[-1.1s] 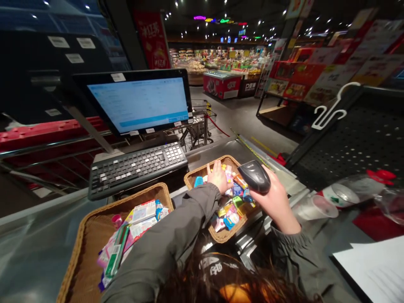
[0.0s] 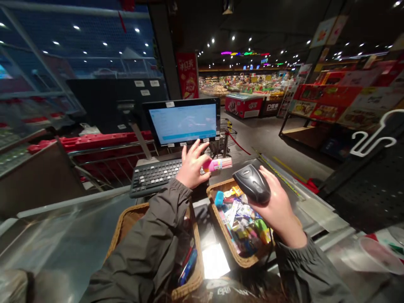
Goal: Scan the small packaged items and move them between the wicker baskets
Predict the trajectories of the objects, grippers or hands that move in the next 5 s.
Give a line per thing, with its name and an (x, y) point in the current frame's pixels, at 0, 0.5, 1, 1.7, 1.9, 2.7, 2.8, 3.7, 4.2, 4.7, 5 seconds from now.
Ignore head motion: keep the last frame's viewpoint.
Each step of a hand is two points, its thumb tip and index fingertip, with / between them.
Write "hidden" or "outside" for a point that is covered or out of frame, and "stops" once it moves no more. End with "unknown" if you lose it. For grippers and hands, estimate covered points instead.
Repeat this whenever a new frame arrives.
black handheld barcode scanner: (252, 183) (205, 200) (197, 209) (189, 209) (187, 215) (189, 228) (191, 229) (262, 199) (261, 197) (266, 195) (239, 187)
pink tube-shaped packet: (217, 165) (173, 160) (166, 164) (161, 190) (162, 201) (168, 242) (169, 240) hidden hidden hidden hidden
flat blue pack with dark stripes: hidden hidden hidden hidden hidden hidden hidden hidden (234, 194) (229, 182) (192, 165)
left hand: (209, 172)/(211, 164) (161, 171)/(163, 161) (151, 175)/(154, 164) (150, 201)/(151, 190) (151, 212)/(153, 201) (155, 259)/(159, 242) (156, 260)/(160, 240) (231, 210)/(237, 203) (230, 212)/(237, 208) (217, 176)/(216, 179) (177, 164)/(180, 168)
right hand: (247, 195)/(250, 175) (207, 217)/(200, 196) (198, 226)/(190, 203) (193, 227)/(186, 208) (190, 230)/(185, 214) (193, 244)/(185, 227) (196, 243)/(189, 227) (260, 212)/(262, 190) (259, 209)/(262, 188) (260, 206)/(268, 182) (233, 202)/(233, 178)

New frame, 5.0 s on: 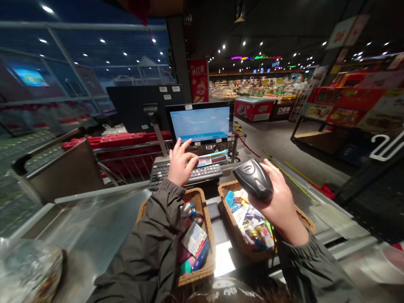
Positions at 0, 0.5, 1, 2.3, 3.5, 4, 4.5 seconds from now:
black handheld barcode scanner: (254, 180) (209, 194) (209, 199) (209, 211) (283, 196) (286, 193) (284, 189)
flat blue pack with dark stripes: (212, 158) (187, 166) (185, 168) (180, 232) (180, 260) stops
yellow blister pack: hidden hidden hidden hidden hidden (254, 188) (251, 169)
left hand: (197, 158)/(198, 163) (170, 168)/(173, 171) (168, 170)/(170, 175) (168, 226)/(168, 230) (253, 204)/(245, 195) (253, 199)/(251, 192) (245, 179)/(242, 168)
right hand: (248, 193)/(249, 172) (214, 210)/(206, 192) (213, 214)/(204, 195) (214, 227)/(207, 211) (278, 206)/(283, 187) (283, 202)/(286, 185) (280, 199)/(284, 181)

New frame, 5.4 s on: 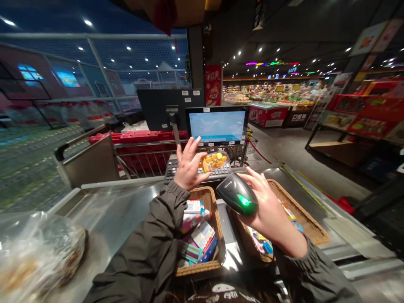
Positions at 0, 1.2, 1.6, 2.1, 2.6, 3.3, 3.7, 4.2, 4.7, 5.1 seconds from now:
black handheld barcode scanner: (237, 194) (222, 202) (216, 207) (220, 209) (263, 203) (306, 200) (298, 194) (296, 192) (293, 186) (260, 185)
yellow blister pack: (214, 161) (194, 179) (185, 204) (179, 219) (182, 210) stops
pale pink and white blister pack: (268, 192) (268, 192) (268, 192) (268, 192) (268, 192) (268, 192) (269, 190) (269, 189) (272, 159) (244, 153)
left hand: (211, 170)/(207, 157) (192, 189)/(187, 176) (183, 212)/(182, 199) (176, 229)/(175, 215) (216, 221)/(214, 207) (261, 194)/(262, 192) (264, 194)/(265, 190) (263, 195)/(265, 189) (259, 167)/(259, 159) (230, 161)/(231, 154)
right hand: (241, 208)/(233, 188) (226, 216)/(219, 198) (220, 222)/(215, 204) (224, 223)/(218, 208) (263, 216)/(263, 196) (302, 209)/(306, 193) (297, 203)/(298, 190) (295, 202)/(296, 188) (288, 196)/(293, 178) (260, 197)/(257, 177)

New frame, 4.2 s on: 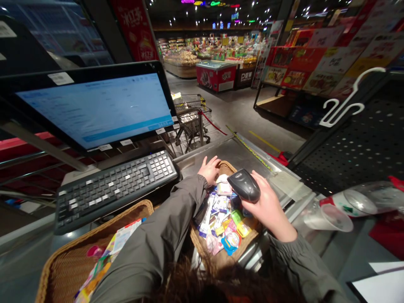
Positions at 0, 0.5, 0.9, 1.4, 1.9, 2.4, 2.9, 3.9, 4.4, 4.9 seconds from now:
black handheld barcode scanner: (244, 185) (236, 195) (181, 235) (131, 279) outside outside (120, 296) (229, 214) (258, 196) (258, 183)
pale pink and white blister pack: (221, 178) (207, 157) (144, 177) (78, 209) (50, 228) (40, 259) (92, 274) hidden hidden hidden
left hand: (217, 184)/(218, 176) (196, 169)/(194, 158) (133, 190)/(129, 179) (80, 221)/(72, 204) (51, 241)/(41, 228) (44, 269)/(32, 258) (89, 282)/(87, 270) (162, 254)/(159, 227) (210, 206)/(211, 185) (223, 195)/(220, 177)
right hand: (244, 197)/(243, 179) (232, 209)/(234, 184) (185, 252)/(171, 225) outside/(119, 277) outside outside outside/(115, 292) (223, 232)/(229, 204) (251, 211)/(259, 186) (254, 196)/(257, 178)

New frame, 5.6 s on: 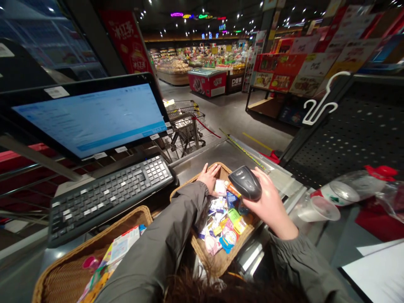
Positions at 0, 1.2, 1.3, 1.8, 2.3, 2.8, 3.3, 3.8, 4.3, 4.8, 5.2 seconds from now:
black handheld barcode scanner: (245, 183) (162, 225) (152, 236) (127, 273) (114, 290) (110, 294) (120, 291) (143, 282) (188, 244) (259, 210) (267, 200)
flat pink-edged box with label: (220, 187) (124, 190) (111, 197) (75, 226) (62, 241) (60, 256) (81, 267) (116, 271) (118, 268) (120, 265) (120, 265)
left hand: (219, 196)/(217, 180) (119, 211)/(96, 179) (107, 220)/(78, 188) (75, 249)/(28, 220) (67, 265)/(19, 237) (68, 278)/(28, 246) (83, 291)/(61, 256) (121, 291)/(111, 261) (154, 266)/(151, 232) (218, 219)/(217, 197) (239, 195)/(228, 185)
right hand: (244, 196)/(244, 177) (170, 244)/(154, 220) (164, 254)/(143, 232) (140, 297)/(118, 270) outside/(108, 284) outside/(103, 286) outside/(116, 287) outside/(141, 280) (193, 264)/(186, 235) (253, 224)/(258, 200) (262, 213)/(266, 193)

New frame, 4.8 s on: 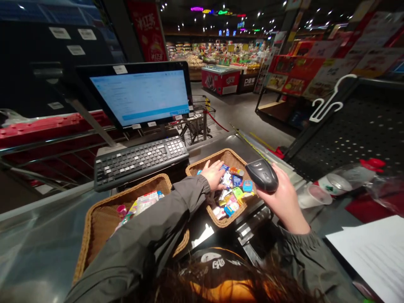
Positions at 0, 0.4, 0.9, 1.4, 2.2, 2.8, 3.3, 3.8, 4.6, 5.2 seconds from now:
black handheld barcode scanner: (262, 176) (269, 171) (266, 169) (264, 169) (267, 171) (241, 171) (181, 188) (167, 208) (170, 207) (172, 206)
orange glue stick: (236, 171) (236, 171) (236, 171) (236, 171) (229, 170) (207, 148) (150, 144) (140, 153) (144, 174) (157, 202)
left hand: (226, 188)/(225, 172) (244, 176)/(234, 168) (240, 170)/(232, 165) (244, 172)/(232, 164) (232, 173)/(226, 170) (195, 154)/(197, 148) (131, 156)/(130, 146) (118, 167)/(119, 156) (128, 186)/(126, 178) (145, 211)/(146, 203)
right hand: (256, 186)/(262, 168) (264, 180)/(269, 165) (263, 179)/(267, 163) (261, 178)/(265, 162) (264, 180)/(268, 165) (239, 183)/(241, 161) (185, 203)/(175, 181) (170, 224)/(158, 202) (176, 223)/(166, 200) (177, 221)/(170, 203)

